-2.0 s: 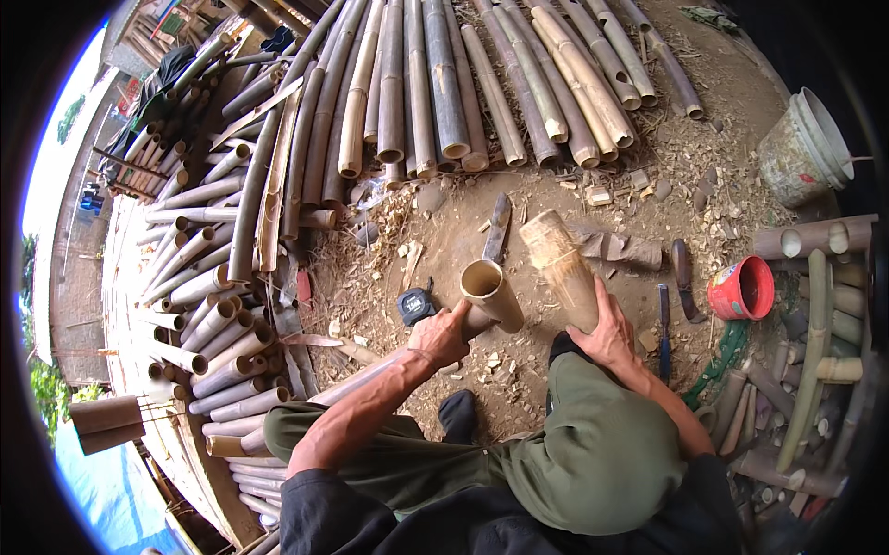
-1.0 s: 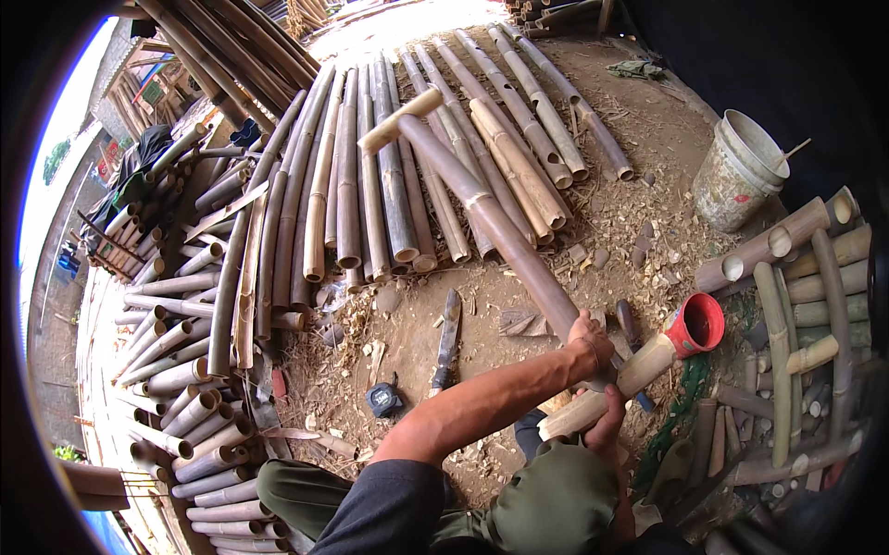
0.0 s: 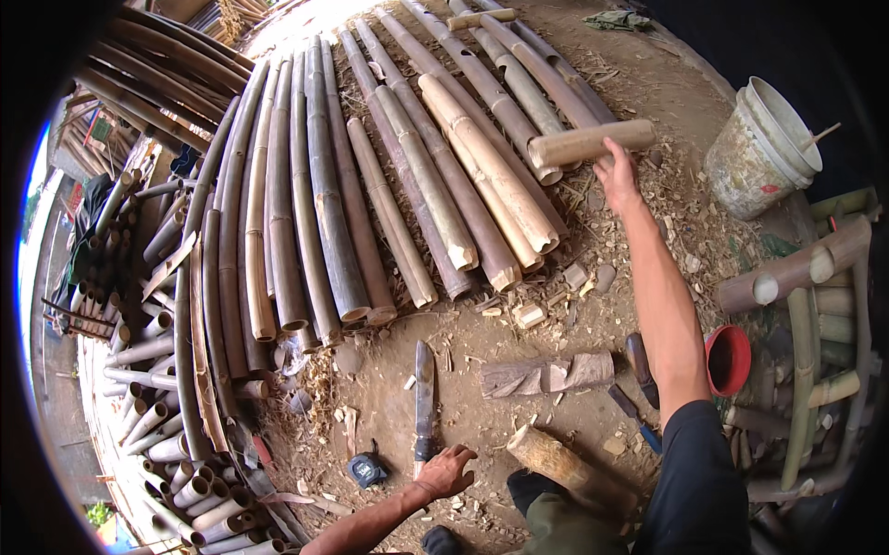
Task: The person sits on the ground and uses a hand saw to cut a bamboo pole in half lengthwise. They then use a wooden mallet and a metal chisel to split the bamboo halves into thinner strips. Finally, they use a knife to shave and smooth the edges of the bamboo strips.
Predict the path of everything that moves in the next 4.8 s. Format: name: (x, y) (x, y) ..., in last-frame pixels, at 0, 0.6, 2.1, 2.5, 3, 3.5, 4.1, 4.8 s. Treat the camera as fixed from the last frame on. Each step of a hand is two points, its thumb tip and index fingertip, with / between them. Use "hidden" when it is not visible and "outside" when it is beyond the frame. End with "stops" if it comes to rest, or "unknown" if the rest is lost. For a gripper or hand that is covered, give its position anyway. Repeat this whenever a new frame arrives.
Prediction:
bamboo frame with two crosspieces: (547, 79) (521, 60) stops
wooden log mallet: (567, 468) (555, 471) (621, 458) stops
machete with wooden handle: (424, 413) (419, 425) (384, 399) stops
black and blue tape measure: (367, 469) (367, 469) (413, 436) (427, 382) stops
notched wooden block: (547, 375) (547, 375) (514, 424) (523, 431) (517, 434) (533, 419) stops
short pale bamboo pole: (495, 162) (495, 162) (495, 162) (489, 163) (474, 359) (478, 426) (500, 401) (442, 461)
hand saw: hidden hidden hidden hidden hidden (746, 513) (719, 542) hidden
left hand: (473, 473)/(474, 455) (417, 479)/(396, 473) (427, 470)/(388, 453) (469, 408)/(438, 390) (494, 428)/(469, 407) (442, 519)/(432, 495) (513, 491)/(505, 466) (419, 533)/(407, 517)
right hand: (605, 136)/(613, 141) (561, 516)/(576, 479) (526, 469)/(549, 430) (527, 272)/(546, 232) (520, 488)/(541, 449) (599, 496)/(618, 467) outside outside

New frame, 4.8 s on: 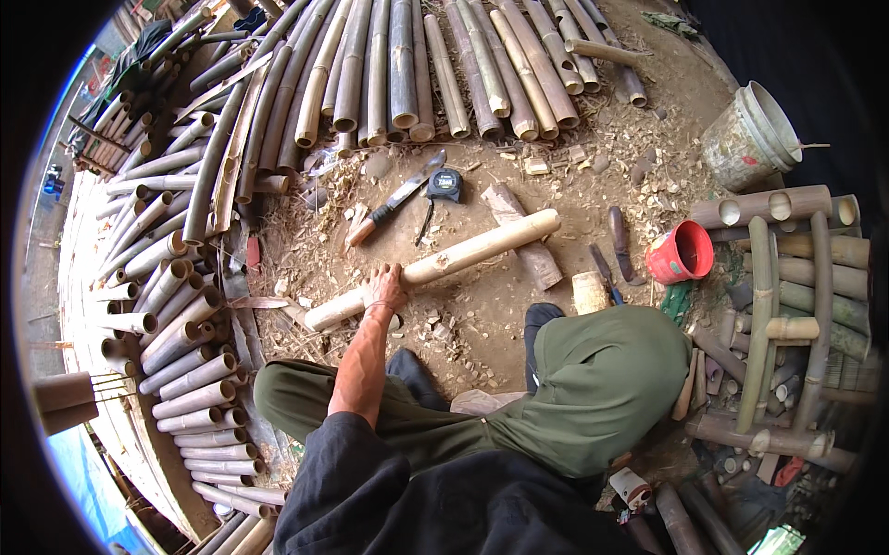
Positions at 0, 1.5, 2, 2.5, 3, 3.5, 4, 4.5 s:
short pale bamboo pole: (433, 266) (388, 289) (387, 287) (453, 241) (477, 231) (487, 230) (503, 231) (488, 231)
hand saw: hidden (584, 248) (580, 251) (631, 231) (617, 216) (616, 216) (612, 222) (591, 236)
left hand: (405, 294)/(399, 272) (434, 281)/(423, 263) (441, 288)/(427, 271) (449, 264)/(443, 247) (461, 259)/(455, 234) (494, 257)/(476, 222) (557, 227)/(530, 206) (542, 212)/(514, 216)
right hand: (599, 476)/(604, 475) (650, 343)/(647, 350) (647, 329)/(637, 334) (664, 311)/(670, 290) (662, 279)/(661, 264) (655, 287)/(661, 270) (639, 308)/(643, 280) (631, 327)/(634, 298)

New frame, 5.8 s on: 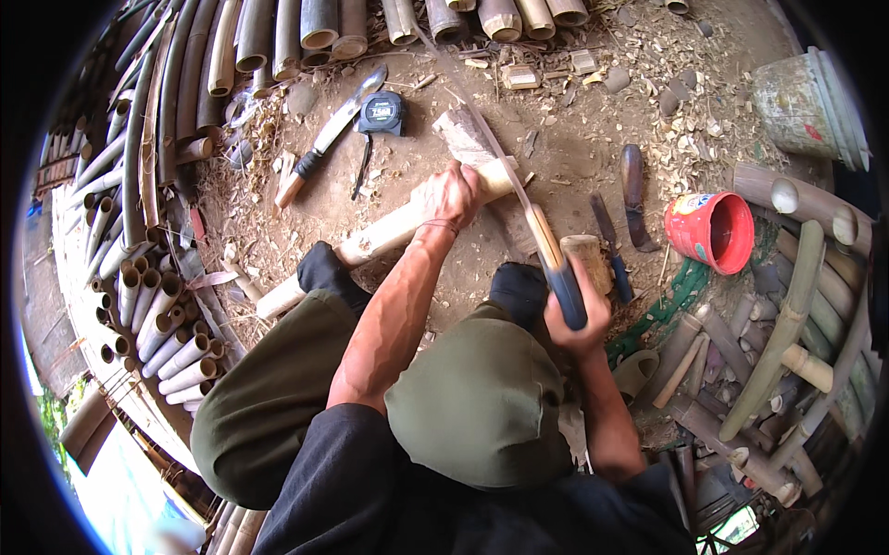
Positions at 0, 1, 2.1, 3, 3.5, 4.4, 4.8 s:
short pale bamboo pole: (389, 233) (390, 234) (357, 132) (381, 232) stops
hand saw: (514, 180) (504, 156) (671, 324) (565, 264) (554, 276) (513, 171) (509, 165)
left hand: (469, 172)/(460, 182) (470, 178)/(459, 185) (348, 207)/(320, 147) (508, 202)/(462, 184) (499, 181)/(461, 197) (498, 179)/(461, 190) (475, 206)/(460, 183)
right hand: (554, 295)/(572, 252) (556, 268)/(575, 219) (651, 454)/(677, 418) (603, 400)/(624, 361) (591, 413)/(610, 375) (560, 302)/(576, 257) (554, 288)/(569, 242)

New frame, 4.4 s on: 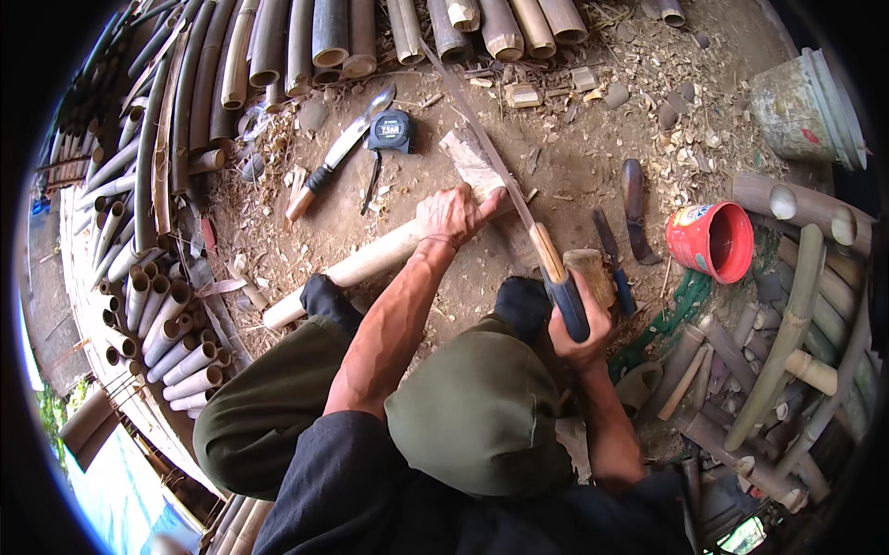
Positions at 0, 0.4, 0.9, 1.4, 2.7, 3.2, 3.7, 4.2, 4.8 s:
short pale bamboo pole: (389, 251) (390, 250) (392, 250) (383, 252) (280, 162) stops
short pale bamboo pole: (533, 25) (533, 25) (533, 25) (533, 25) (533, 25) outside (469, 48) (432, 260) (363, 269)
hand saw: (513, 187) (509, 181) (513, 182) (502, 184) (638, 167) (674, 148) (674, 215) (709, 305) (661, 293)
left hand: (499, 195)/(464, 206) (477, 221)/(463, 199) (486, 224)/(471, 196) (473, 222)/(459, 203) (422, 45)/(402, 36) (539, 1)/outside (387, 270)/(389, 226) (426, 276)/(411, 221) (351, 292)/(341, 245)
right hand: (557, 310)/(572, 268) (551, 297)/(565, 254) (551, 293)/(565, 250) (545, 296)/(560, 253) (664, 336)/(682, 290) (689, 278)/(698, 254) (681, 360)/(696, 319) (674, 429)/(693, 400) (653, 407)/(670, 373)

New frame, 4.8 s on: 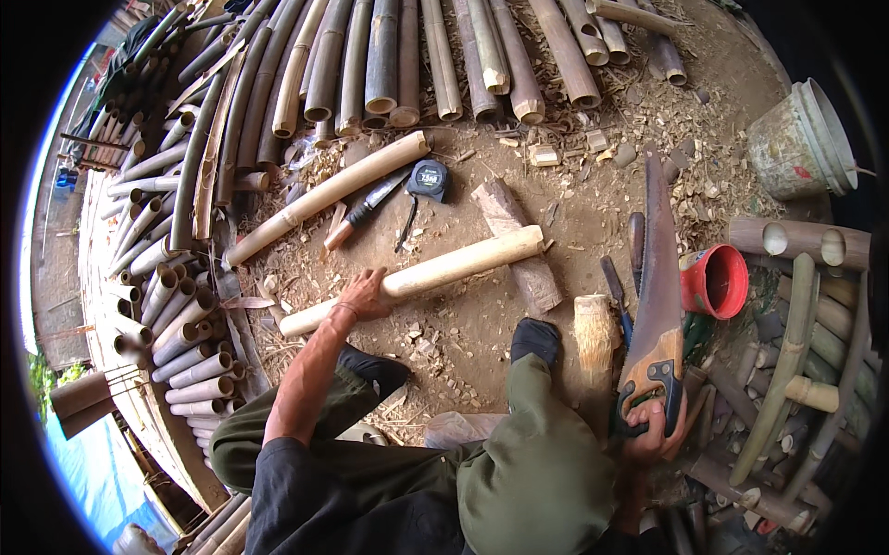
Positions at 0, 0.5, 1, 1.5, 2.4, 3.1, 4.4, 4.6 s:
short pale bamboo pole: (411, 279) (432, 266) (436, 267) (437, 256) (450, 264) (441, 255) (432, 259) (431, 262)
hand saw: (658, 305) (631, 301) (610, 301) (608, 297) (572, 307) (570, 309) (567, 319) (535, 231)
left hand: (388, 310)/(384, 268) (475, 277)/(472, 225) (491, 265)/(483, 234) (491, 263)/(485, 231) (532, 233)/(499, 244) (522, 230)/(494, 239) (505, 224)/(492, 243) (508, 225)/(495, 243)
right hand: (657, 404)/(671, 377) (639, 408)/(655, 376) (623, 405)/(640, 371) (622, 398)/(638, 367) (600, 412)/(615, 375) (596, 417)/(611, 383) (594, 431)/(613, 400) (566, 323)/(578, 289)

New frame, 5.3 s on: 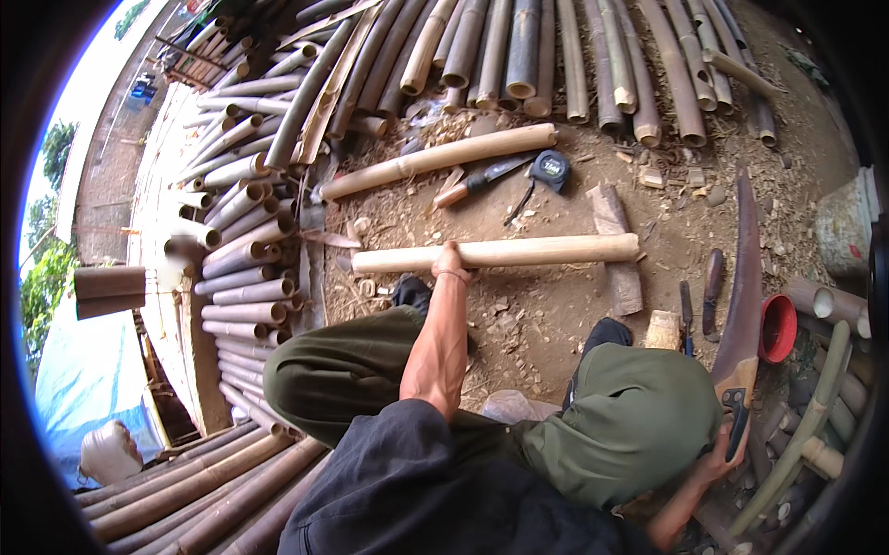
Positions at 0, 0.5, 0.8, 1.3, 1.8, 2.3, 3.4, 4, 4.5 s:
short pale bamboo pole: (493, 253) (561, 159) (543, 246) (550, 245) (559, 240) (566, 235) (553, 237) stops
hand saw: (742, 316) (746, 314) (731, 309) (686, 283) (676, 287) (673, 247) (666, 313) (667, 265) (783, 189)
left hand: (451, 235)/(453, 245) (579, 176)/(572, 144) (556, 264)/(553, 239) (601, 256)/(602, 231) (648, 231)/(616, 232) (653, 227)/(623, 228) (619, 245)/(614, 226) (623, 245)/(619, 224) (623, 255)/(620, 212)
right hand: (729, 427)/(739, 409) (730, 415)/(744, 397) (721, 408)/(737, 387) (692, 382)/(711, 352) (681, 383)/(699, 353) (679, 324)/(694, 295) (669, 417)/(690, 390) (672, 348)/(688, 319) (767, 226)/(790, 213)

